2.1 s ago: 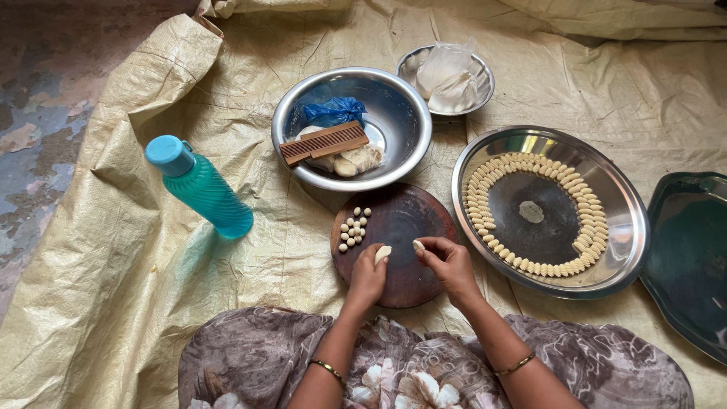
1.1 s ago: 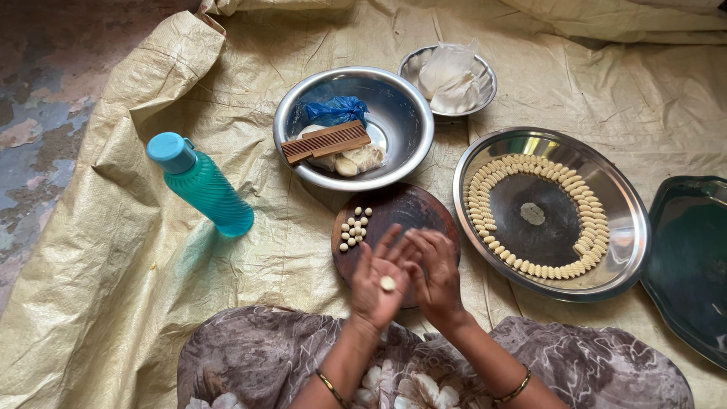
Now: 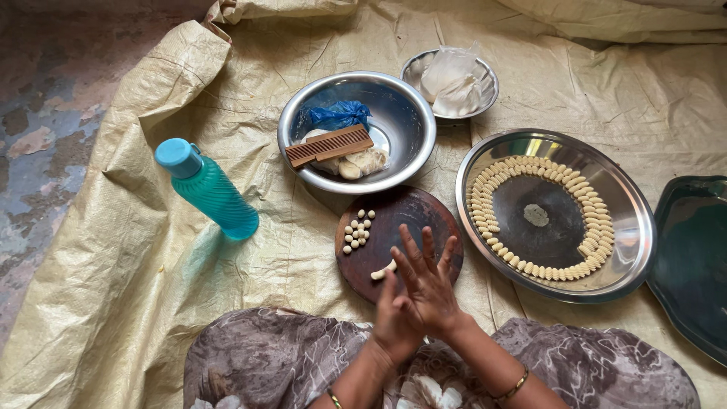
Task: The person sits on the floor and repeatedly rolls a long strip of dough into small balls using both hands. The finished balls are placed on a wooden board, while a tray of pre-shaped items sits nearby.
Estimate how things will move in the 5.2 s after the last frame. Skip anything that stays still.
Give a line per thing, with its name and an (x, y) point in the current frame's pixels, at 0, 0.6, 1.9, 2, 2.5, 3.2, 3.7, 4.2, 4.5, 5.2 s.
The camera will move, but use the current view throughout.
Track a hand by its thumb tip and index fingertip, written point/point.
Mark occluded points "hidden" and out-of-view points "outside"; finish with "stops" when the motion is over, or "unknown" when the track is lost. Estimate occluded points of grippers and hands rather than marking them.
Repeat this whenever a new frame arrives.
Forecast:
strip of pale dough: (383, 270) (383, 270) (383, 270) (383, 270) (383, 270) (383, 270) (392, 257) (388, 258) (386, 259) (382, 261)
left hand: (376, 277)/(424, 253) (387, 298)/(407, 256) (385, 258)/(390, 259) (365, 252)/(365, 247) (334, 248)/(333, 232) (343, 243)/(338, 233) (397, 259)/(394, 257) (399, 270)/(399, 278) (397, 270)/(396, 274) (388, 258)/(387, 250)
right hand: (395, 300)/(389, 247) (373, 333)/(362, 272) (414, 260)/(427, 237) (409, 271)/(418, 247) (404, 276)/(411, 256) (408, 272)/(413, 255) (412, 264)/(408, 246) (399, 277)/(395, 264) (400, 275)/(397, 267) (419, 256)/(418, 248)

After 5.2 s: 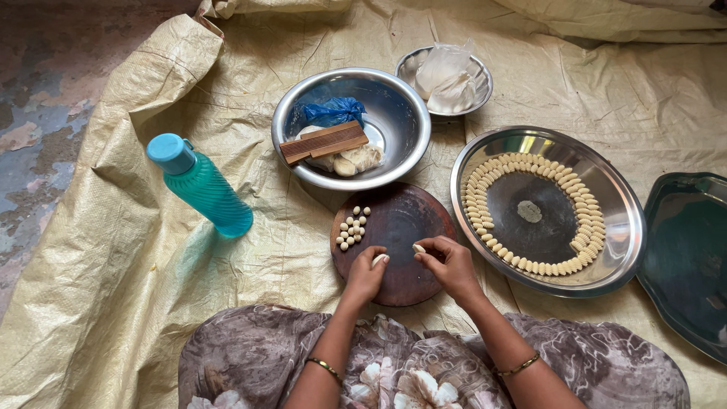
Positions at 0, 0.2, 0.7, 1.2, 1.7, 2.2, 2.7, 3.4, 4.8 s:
small dough ball: (418, 248) (415, 251) (389, 274) (390, 287) hidden hidden hidden hidden hidden
left hand: (385, 257)/(383, 249) (386, 262)/(385, 245) (381, 244)/(399, 240) (369, 245)/(409, 234) (381, 269)/(414, 240) (358, 272)/(407, 234) (361, 258)/(412, 241) (364, 265)/(413, 246) (377, 282)/(432, 263)
right hand: (416, 255)/(416, 247) (415, 256)/(415, 251) (389, 272)/(386, 269) (391, 271)/(397, 247) (392, 299)/(388, 244) (388, 313)/(381, 257) (378, 336)/(365, 277) (382, 325)/(374, 265) (366, 344)/(353, 287)

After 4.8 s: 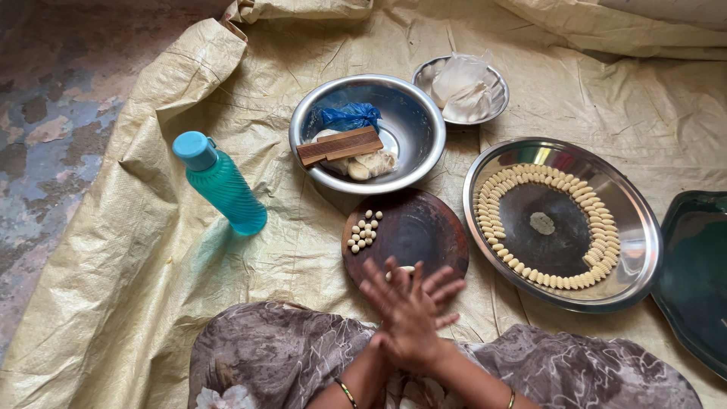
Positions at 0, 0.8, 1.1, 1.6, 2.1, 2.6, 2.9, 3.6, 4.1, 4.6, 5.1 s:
strip of pale dough: (401, 270) (401, 270) (401, 270) (401, 270) (401, 270) (417, 264) (447, 265) (466, 294) (435, 304) (403, 314) (431, 299)
small dough ball: hidden (415, 282) (394, 255) (362, 210) (372, 209) stops
left hand: (387, 280)/(442, 264) (402, 270)/(418, 269) (399, 262)/(398, 258) (367, 212)/(362, 202) (369, 215)/(367, 213) (416, 270)/(410, 261) (447, 267)/(451, 260) (440, 296)/(450, 264) (405, 282)/(429, 246) (381, 262)/(409, 232) (410, 278)/(433, 261)
right hand: (375, 339)/(365, 283) (420, 248)/(434, 217) (424, 246)/(435, 229) (412, 259)/(420, 245) (416, 258)/(417, 247) (440, 243)/(437, 238) (461, 230)/(440, 225) (482, 246)/(478, 216) (445, 285)/(448, 246) (407, 325)/(416, 272) (438, 270)/(459, 240)

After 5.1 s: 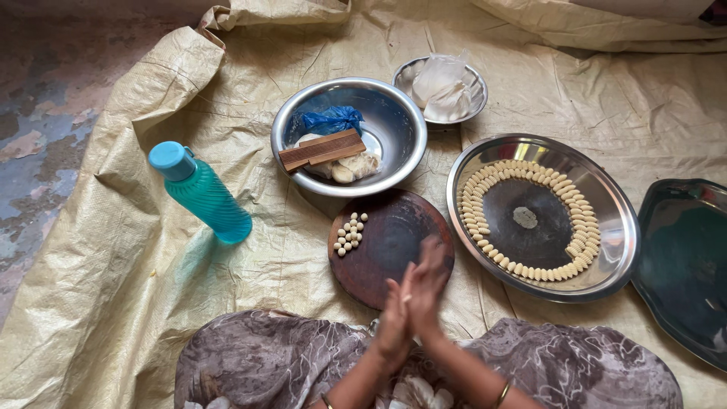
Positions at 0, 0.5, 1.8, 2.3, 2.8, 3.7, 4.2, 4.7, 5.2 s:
strip of pale dough: (405, 299) (428, 286) (401, 276) (375, 263) (390, 263) (385, 269) stops
small dough ball: hidden hidden hidden (418, 254) (418, 249) (357, 276) hidden hidden hidden
left hand: (385, 280)/(411, 261) (436, 294)/(444, 274) (395, 279)/(396, 284) (374, 266)/(373, 249) (387, 270)/(389, 263) (341, 241)/(359, 228) (340, 265)/(380, 240) (358, 263)/(409, 232) (356, 353)/(377, 287)
right hand: (413, 271)/(433, 239) (437, 235)/(456, 215) (402, 280)/(403, 275) (418, 257)/(413, 248) (419, 252)/(421, 251) (381, 283)/(380, 265) (368, 316)/(367, 265) (360, 364)/(350, 307) (351, 392)/(334, 318)

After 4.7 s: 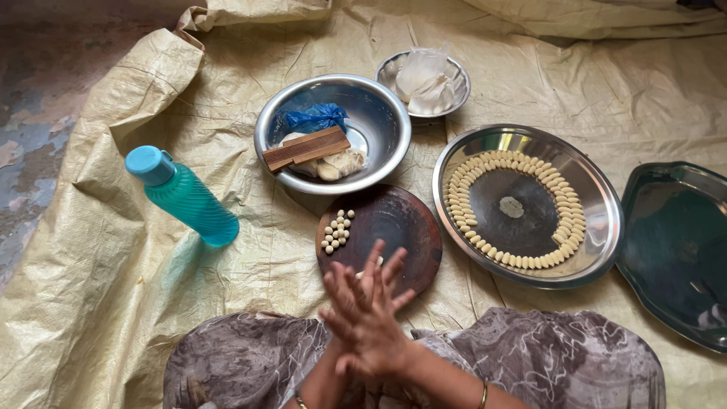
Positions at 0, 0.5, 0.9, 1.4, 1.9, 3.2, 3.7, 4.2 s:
small dough ball: hidden hidden hidden hidden (390, 278) (333, 235) stops
left hand: (339, 263)/(390, 230) (338, 354)/(357, 287) (366, 308)/(382, 259) (323, 352)/(324, 292) (388, 276)/(397, 266) (325, 237)/(327, 227) (386, 265)/(371, 259) (376, 270)/(379, 271)
right hand: (340, 365)/(327, 308) (331, 394)/(311, 320) (352, 338)/(343, 276) (347, 353)/(335, 291) (412, 237)/(422, 214) (383, 265)/(384, 253) (405, 255)/(400, 248) (390, 273)/(385, 254)

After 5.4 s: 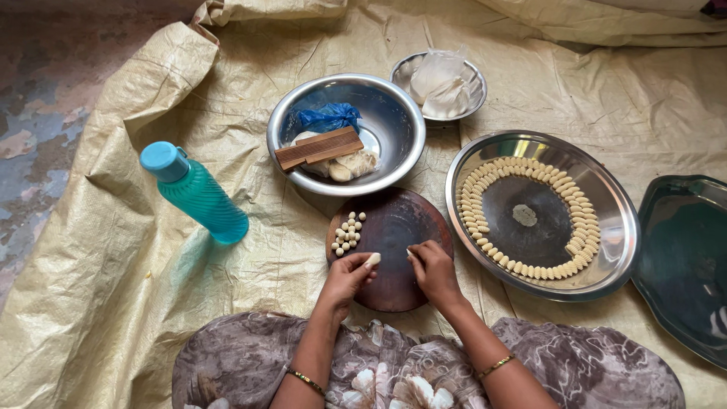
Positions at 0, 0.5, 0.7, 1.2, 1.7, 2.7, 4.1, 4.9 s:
strip of pale dough: (373, 260) (384, 265) (385, 270) (395, 269) (404, 268) hidden (371, 254) (375, 263)
left hand: (372, 262)/(377, 257) (378, 264)/(380, 259) (381, 268)/(384, 263) (384, 278)/(381, 282) (370, 262)/(372, 263) (388, 271)/(389, 269) (370, 256)/(371, 251) (371, 263)/(373, 259)
right hand: (409, 258)/(410, 249) (391, 267)/(388, 255) (385, 277)/(384, 263) (388, 286)/(386, 276) (426, 245)/(426, 243) (390, 277)/(387, 266) (388, 265)/(381, 256) (400, 263)/(395, 255)

